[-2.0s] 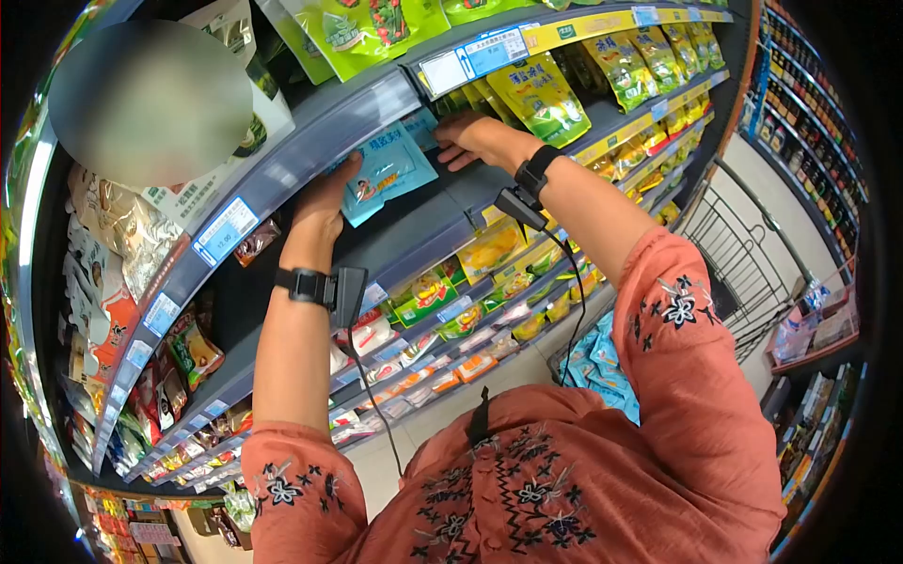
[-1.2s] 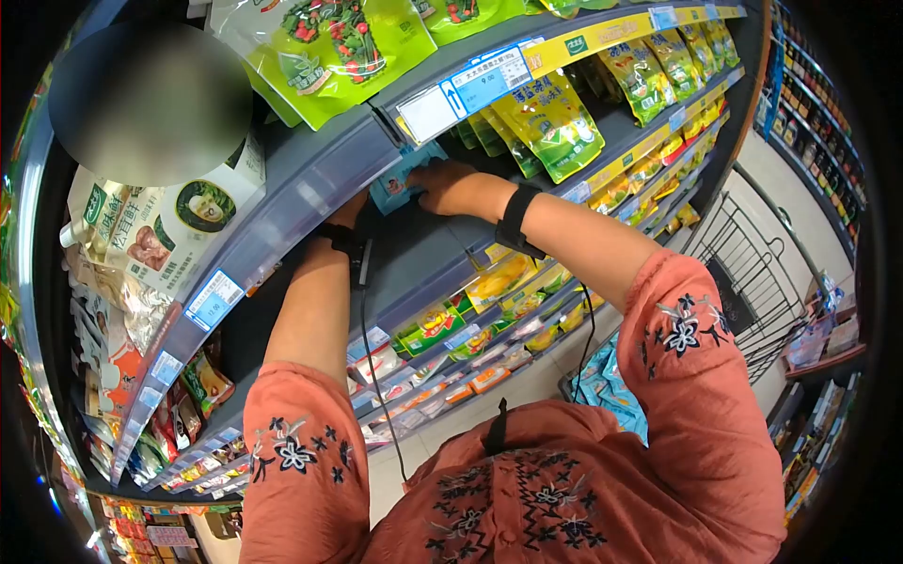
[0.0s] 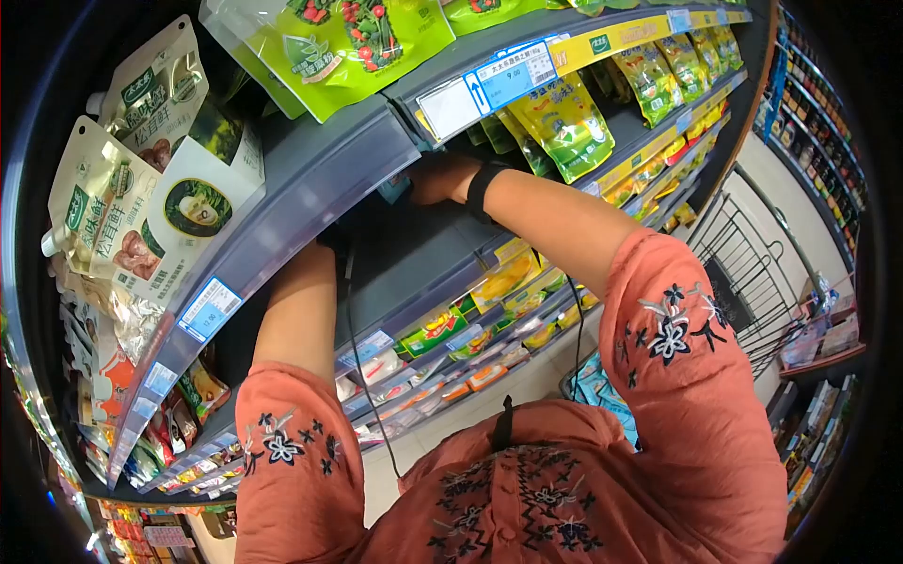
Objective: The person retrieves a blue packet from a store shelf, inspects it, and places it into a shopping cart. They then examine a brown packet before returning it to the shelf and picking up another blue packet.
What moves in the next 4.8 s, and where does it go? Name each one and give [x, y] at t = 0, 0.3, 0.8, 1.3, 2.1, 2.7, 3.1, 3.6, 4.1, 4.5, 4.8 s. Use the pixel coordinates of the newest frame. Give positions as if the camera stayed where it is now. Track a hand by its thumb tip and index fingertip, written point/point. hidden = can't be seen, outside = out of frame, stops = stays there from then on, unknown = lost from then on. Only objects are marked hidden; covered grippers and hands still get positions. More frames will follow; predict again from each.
light blue seasoning packets: [397, 183] [398, 190] [403, 180] [420, 154] [407, 156] stops
light blue seasoning packets: hidden hidden hidden hidden [616, 424] [616, 424] [616, 424] [617, 422] [666, 419] [665, 408] [645, 414]
left hand: [368, 163]/[348, 134] [401, 178]/[379, 143] [396, 176]/[373, 138] [417, 202]/[396, 183] [508, 454]/[510, 435] [544, 443]/[539, 435] [545, 427]/[539, 422] [544, 429]/[540, 424] [613, 421]/[607, 387] [636, 431]/[640, 404] [618, 427]/[622, 411]
right hand: [415, 192]/[413, 180] [418, 193]/[415, 181] [425, 197]/[425, 183] [434, 236]/[427, 208] [585, 457]/[587, 449] [645, 416]/[647, 412] [633, 408]/[637, 401] [630, 408]/[628, 406] [692, 409]/[693, 412] [715, 382]/[710, 389] [702, 365]/[688, 373]

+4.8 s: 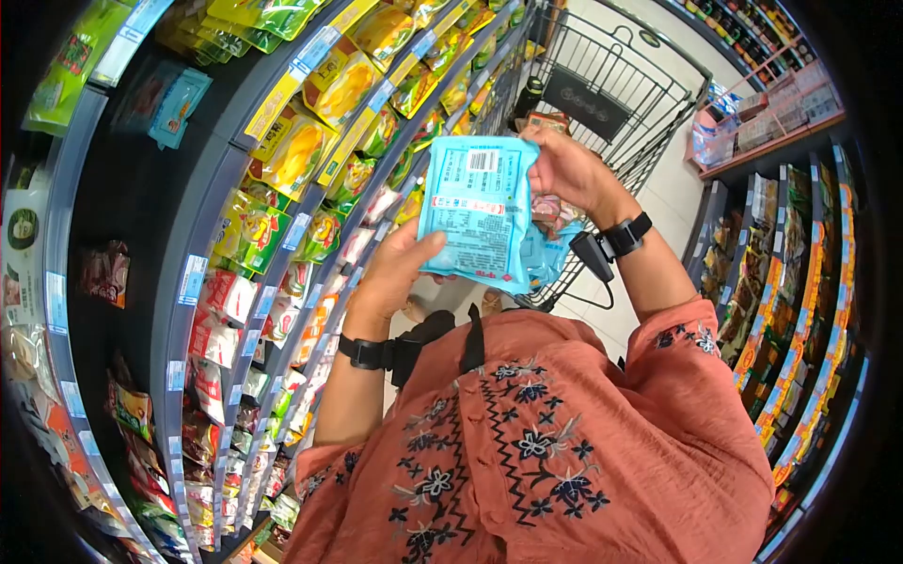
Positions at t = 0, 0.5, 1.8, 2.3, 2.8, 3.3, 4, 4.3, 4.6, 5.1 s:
light blue seasoning packets: [477, 210] [423, 187] [350, 199] [369, 246] [318, 232] [209, 169] [173, 107] [176, 105] [180, 106] [177, 97]
left hand: [444, 236]/[452, 220] [372, 237]/[422, 223] [329, 228]/[321, 203] [344, 248]/[343, 218] [259, 208]/[264, 185] [170, 173]/[184, 164] [135, 110]/[133, 108] [138, 109]/[137, 104] [150, 111]/[146, 101] [192, 116]/[185, 87]
right hand: [527, 132]/[514, 147] [481, 189]/[462, 158] [437, 188]/[413, 194] [395, 210]/[388, 206] [337, 211]/[320, 192] [213, 134]/[208, 125] [386, 152]/[380, 148] [428, 175]/[421, 170] [425, 187]/[419, 183] [426, 200]/[418, 203]

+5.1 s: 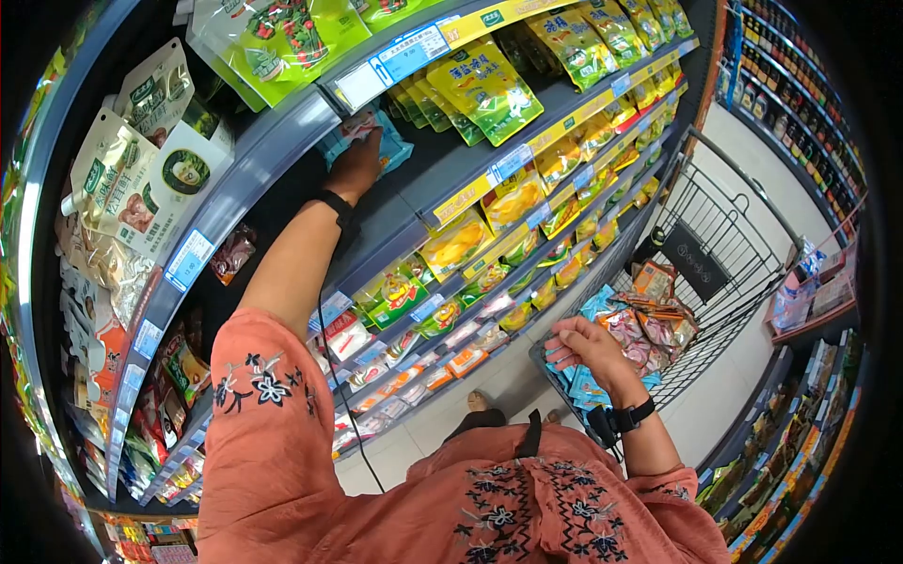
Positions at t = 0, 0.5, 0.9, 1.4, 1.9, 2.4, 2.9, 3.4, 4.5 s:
light blue seasoning packets: hidden hidden hidden hidden [597, 381] [597, 381] [595, 378] [627, 385] [554, 365]
left hand: [378, 164]/[378, 132] [374, 138]/[358, 112] [400, 153]/[386, 132] [422, 171]/[409, 158] [537, 361]/[538, 344] [503, 391]/[503, 384] [504, 399]/[503, 393] [539, 378]/[539, 381] [507, 330]/[550, 323]
right hand: [564, 333]/[555, 332] [585, 345]/[574, 345] [585, 351]/[576, 353] [601, 355]/[592, 352] [633, 335]/[628, 337] [614, 383]/[622, 361] [610, 382]/[615, 372] [624, 370]/[624, 372] [602, 337]/[589, 335]

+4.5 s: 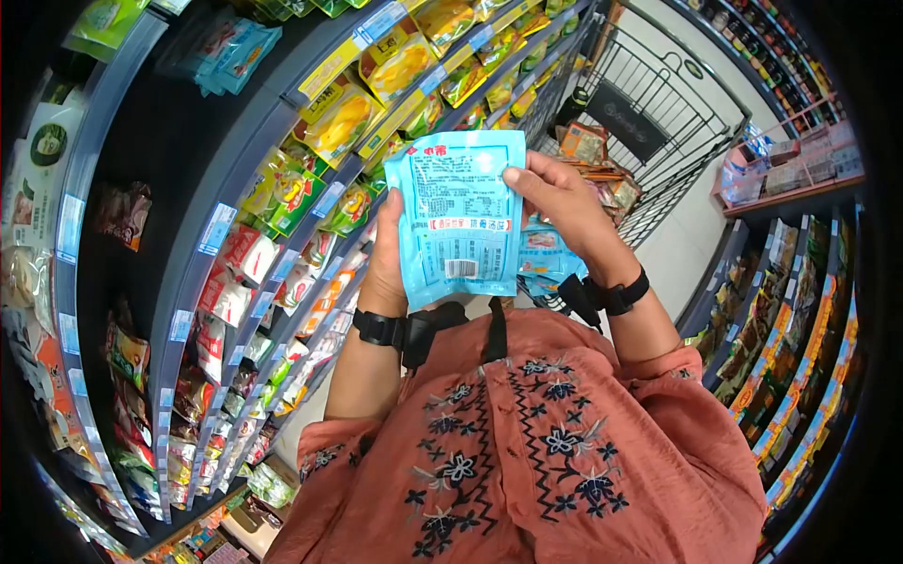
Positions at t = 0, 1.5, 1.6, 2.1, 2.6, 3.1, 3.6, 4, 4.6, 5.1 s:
light blue seasoning packets: [457, 216] [370, 175] [362, 172] [280, 109] [223, 83] [234, 41] [241, 45] [242, 46] [232, 53] [230, 54]
left hand: [388, 184]/[446, 172] [370, 122]/[361, 101] [365, 127]/[354, 100] [213, 119]/[250, 112] [199, 87]/[209, 77] [202, 44]/[205, 38] [212, 45]/[205, 52] [212, 51]/[212, 57] [199, 61]/[177, 50] [187, 60]/[184, 63]
right hand: [510, 172]/[497, 176] [365, 183]/[362, 142] [371, 149]/[358, 142] [296, 76]/[282, 89] [252, 46]/[251, 51] [260, 73]/[259, 48] [249, 86]/[243, 62] [253, 85]/[250, 64] [240, 93]/[237, 69] [236, 87]/[234, 53]

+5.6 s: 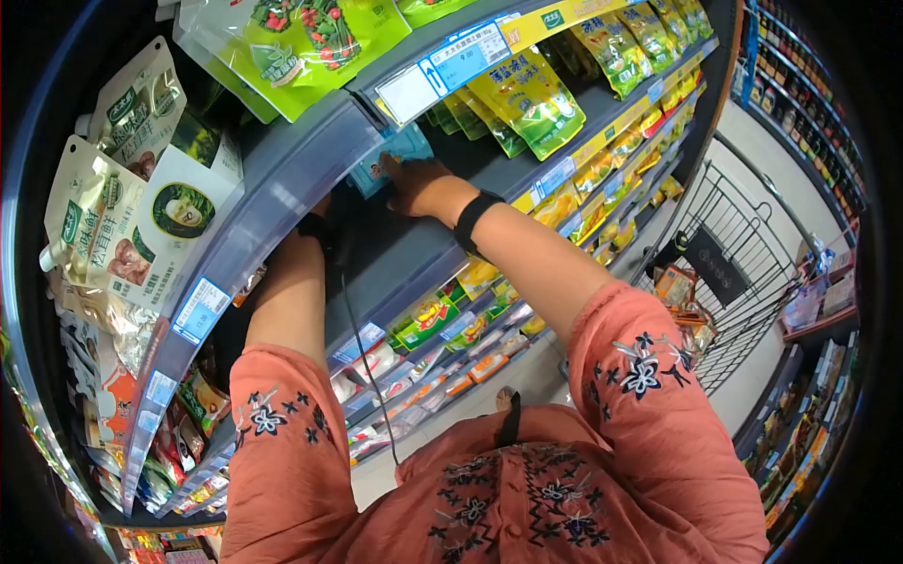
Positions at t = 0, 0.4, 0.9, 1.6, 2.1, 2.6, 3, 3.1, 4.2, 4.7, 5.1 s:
light blue seasoning packets: [391, 158] [389, 160] [400, 151] [381, 141] [385, 150] stops
light blue seasoning packets: hidden hidden hidden [634, 396] [634, 396] [634, 396] [630, 392] [628, 390] [693, 427] [641, 426] [598, 422]
left hand: [341, 157]/[325, 143] [332, 161]/[326, 153] [397, 160]/[399, 169] [430, 171]/[418, 166] [609, 310]/[607, 283] [562, 412]/[561, 401] [556, 421]/[553, 413] [551, 422]/[550, 414] [614, 386]/[617, 388] [594, 394]/[600, 374] [568, 398]/[567, 379]
right hand: [391, 205]/[386, 154] [401, 204]/[395, 170] [409, 201]/[402, 177] [626, 284]/[618, 251] [671, 346]/[669, 337] [635, 400]/[642, 398] [628, 403]/[638, 401] [625, 402]/[637, 398] [707, 411]/[703, 405] [682, 382]/[654, 373] [644, 381]/[614, 374]

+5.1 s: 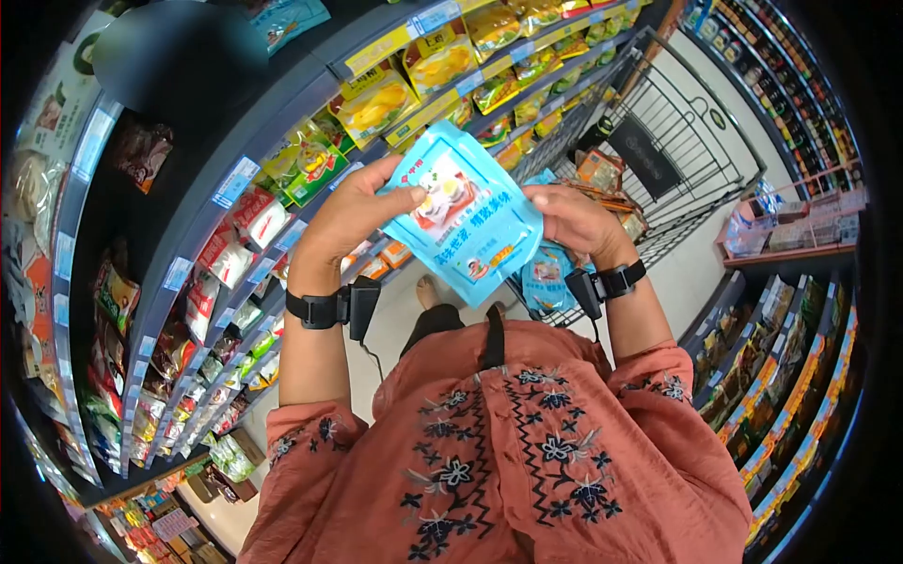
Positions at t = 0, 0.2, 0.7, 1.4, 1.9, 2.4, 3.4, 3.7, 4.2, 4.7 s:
light blue seasoning packets: [461, 211] [449, 213] [367, 145] [195, 86] [203, 73] [209, 67] stops
left hand: [427, 192]/[430, 178] [424, 194]/[426, 164] [353, 169]/[360, 149] [168, 91]/[170, 83] [182, 100]/[185, 83] [190, 91]/[192, 70] [410, 163]/[408, 145] [478, 243]/[476, 235] [457, 257]/[454, 255] [451, 259]/[451, 255]
right hand: [535, 197]/[502, 197] [480, 201]/[460, 186] [404, 120]/[391, 119] [410, 88]/[396, 86] [459, 111]/[446, 111] [464, 123]/[452, 123] [548, 179]/[538, 179] [584, 216]/[579, 221] [553, 284]/[564, 285] [548, 269]/[552, 260]

